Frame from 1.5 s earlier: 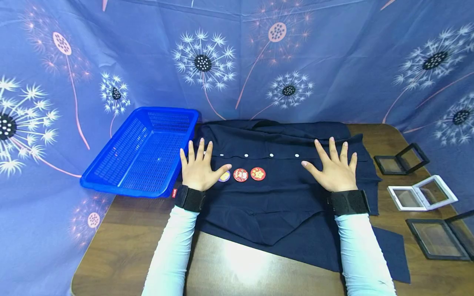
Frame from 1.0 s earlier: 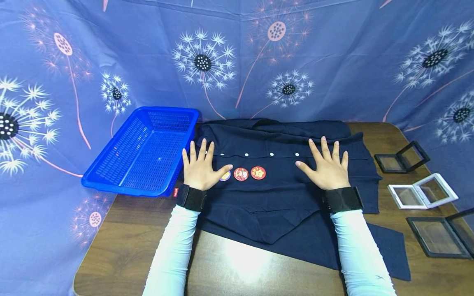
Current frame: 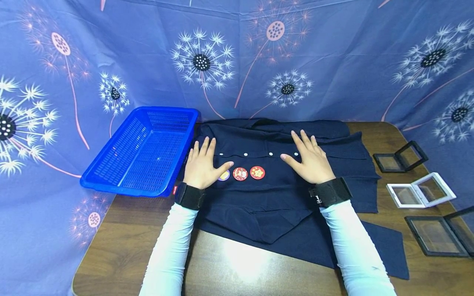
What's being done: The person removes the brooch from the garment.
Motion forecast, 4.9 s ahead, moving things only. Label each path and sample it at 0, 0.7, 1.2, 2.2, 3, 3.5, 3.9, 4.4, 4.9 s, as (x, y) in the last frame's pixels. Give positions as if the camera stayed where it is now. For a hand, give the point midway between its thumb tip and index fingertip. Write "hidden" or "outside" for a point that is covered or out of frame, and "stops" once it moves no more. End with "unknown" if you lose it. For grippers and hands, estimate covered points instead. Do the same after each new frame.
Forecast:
left hand: (226, 150) (223, 156) (224, 163) (226, 175) stops
right hand: (293, 143) (263, 147) (246, 155) (234, 169) (232, 173) stops

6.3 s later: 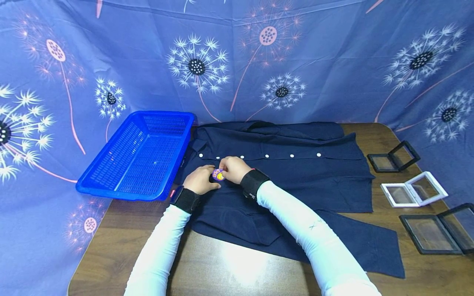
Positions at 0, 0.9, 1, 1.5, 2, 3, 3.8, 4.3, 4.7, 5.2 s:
right hand: (226, 172) (224, 175) (224, 176) (223, 179) (225, 185) stops

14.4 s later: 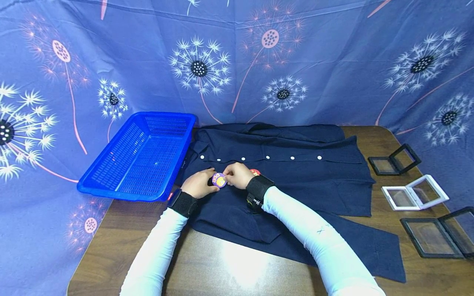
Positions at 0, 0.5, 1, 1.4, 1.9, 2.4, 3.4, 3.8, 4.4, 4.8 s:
round purple and yellow brooch: (219, 180) (220, 180) (219, 181) (219, 181) (220, 182) (232, 175) (262, 157) (271, 149) stops
right hand: (228, 180) (229, 180) (229, 181) (229, 181) (230, 182) (241, 174) (273, 156) (282, 149) (287, 149) (286, 149)

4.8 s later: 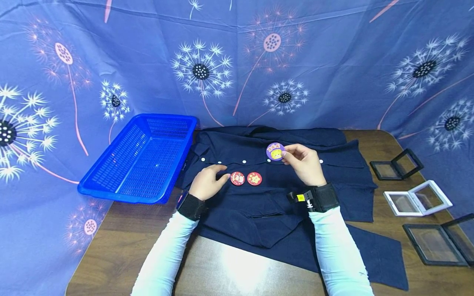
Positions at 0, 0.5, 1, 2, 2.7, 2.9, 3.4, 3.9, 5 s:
round purple and yellow brooch: (276, 151) (274, 150) (271, 150) (258, 160) (256, 161) (256, 161) (254, 161) (254, 160) (258, 165)
left hand: (232, 172) (247, 166) (257, 162) (256, 160) (254, 163) (253, 162) (251, 162) (250, 162) (255, 164)
right hand: (288, 152) (287, 152) (285, 152) (271, 163) (269, 165) (268, 166) (266, 166) (270, 160) (265, 164)

